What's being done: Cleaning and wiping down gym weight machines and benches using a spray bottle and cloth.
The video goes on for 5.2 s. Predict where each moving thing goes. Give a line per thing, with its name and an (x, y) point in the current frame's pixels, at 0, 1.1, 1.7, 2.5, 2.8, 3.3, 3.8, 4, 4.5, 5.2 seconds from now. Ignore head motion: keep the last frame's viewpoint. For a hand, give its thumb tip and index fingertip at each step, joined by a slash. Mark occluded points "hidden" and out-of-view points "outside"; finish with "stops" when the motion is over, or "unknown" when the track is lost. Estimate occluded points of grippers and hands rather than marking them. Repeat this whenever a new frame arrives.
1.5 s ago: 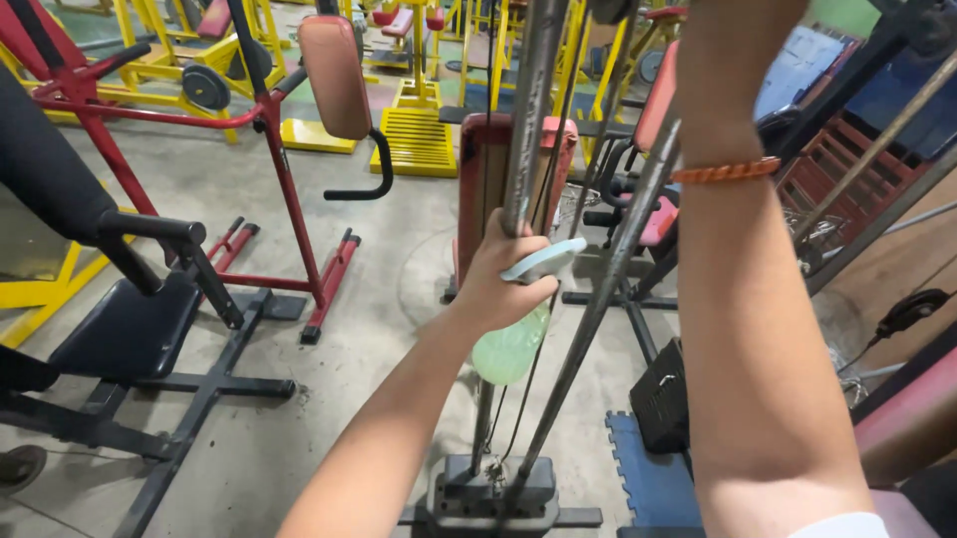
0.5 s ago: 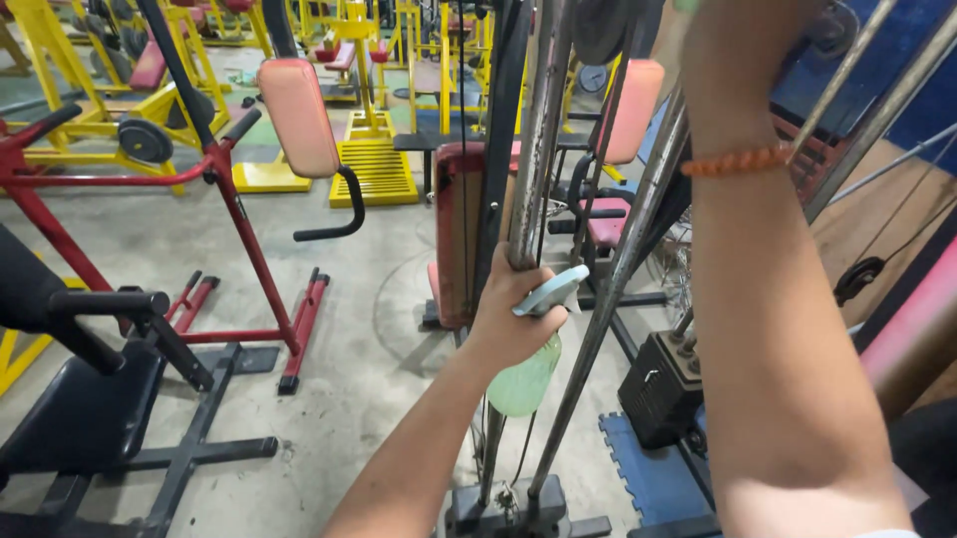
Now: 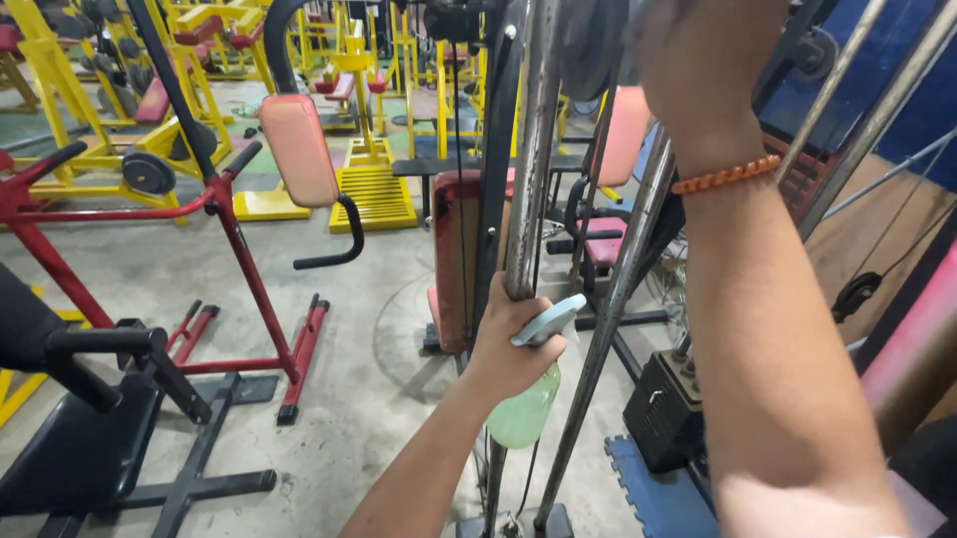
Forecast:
green spray bottle with light blue trigger: (526, 386) (524, 385) (514, 418) (476, 485) (464, 504) (455, 520) outside outside outside outside
gray cleaning cloth: (634, 37) (510, 51) (518, 120) (509, 380) (523, 392) (503, 418) (500, 486) (504, 493) (509, 494) (496, 533)
left hand: (552, 339)/(554, 323) (550, 333)/(551, 304) (545, 371)/(538, 353) (485, 464)/(471, 450) (475, 479)/(463, 463) (468, 497)/(459, 484) (478, 535)/(466, 526) outside/(472, 532) (484, 534)/(478, 525) (469, 537)/(461, 530)
right hand: outside (454, 69)/(530, 11) (450, 139)/(485, 126) (470, 380)/(486, 373) (476, 397)/(529, 363) (461, 407)/(483, 431) (473, 476)/(489, 487) (476, 482)/(492, 487) (487, 488)/(500, 485) (487, 532)/outside

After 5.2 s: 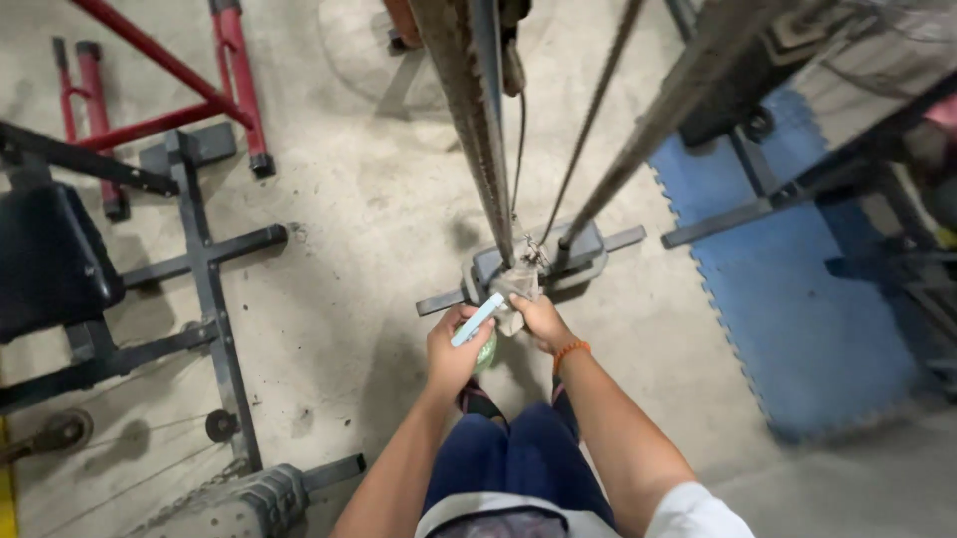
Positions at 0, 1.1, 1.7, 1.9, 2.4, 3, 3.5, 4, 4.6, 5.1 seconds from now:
green spray bottle with light blue trigger: (480, 338) (549, 351) (597, 331) (604, 333) (586, 337) (576, 330) (571, 320) (569, 315) (555, 305) (549, 316)
gray cleaning cloth: (514, 291) (572, 322) (638, 287) (657, 275) (643, 285) (597, 242) (593, 262) (600, 241) (623, 258) (615, 267)
left hand: (490, 327)/(478, 319) (569, 370)/(541, 303) (620, 339)/(584, 275) (613, 329)/(592, 306) (599, 331)/(576, 309) (594, 319)/(581, 292) (589, 306)/(578, 279) (579, 314)/(568, 278) (562, 302)/(557, 276) (560, 309)/(558, 292)
right hand: (504, 296)/(515, 301) (569, 326)/(563, 304) (647, 303)/(650, 307) (663, 283)/(664, 286) (643, 285)/(651, 280) (593, 271)/(588, 231) (595, 280)/(587, 229) (597, 275)/(590, 207) (615, 257)/(611, 252) (594, 294)/(591, 263)

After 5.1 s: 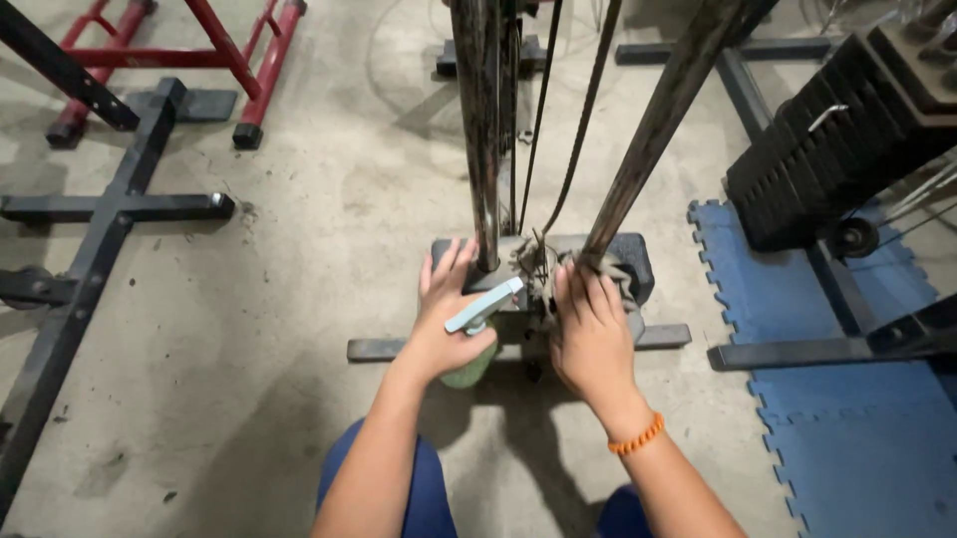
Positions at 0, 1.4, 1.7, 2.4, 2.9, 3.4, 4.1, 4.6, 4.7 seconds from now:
green spray bottle with light blue trigger: (471, 344) (451, 368) (450, 369) (451, 362) (445, 362) (456, 348) (520, 262) (553, 231) (573, 259)
gray cleaning cloth: (598, 287) (464, 253) (483, 274) (549, 334) (589, 358) (770, 160) (676, 128) (718, 72) (730, 140)
left hand: (492, 336)/(497, 306) (445, 361)/(442, 358) (448, 362)/(441, 360) (463, 355)/(459, 316) (459, 355)/(451, 318) (464, 343)/(478, 281) (550, 223)/(567, 166) (609, 169)/(607, 99) (636, 185)/(634, 116)
right hand: (557, 333)/(559, 267) (416, 273)/(440, 251) (443, 303)/(434, 263) (495, 339)/(511, 315) (638, 342)/(613, 332) (828, 173)/(833, 94) (610, 92)/(638, 140) (687, 92)/(717, 80) (747, 113)/(730, 109)

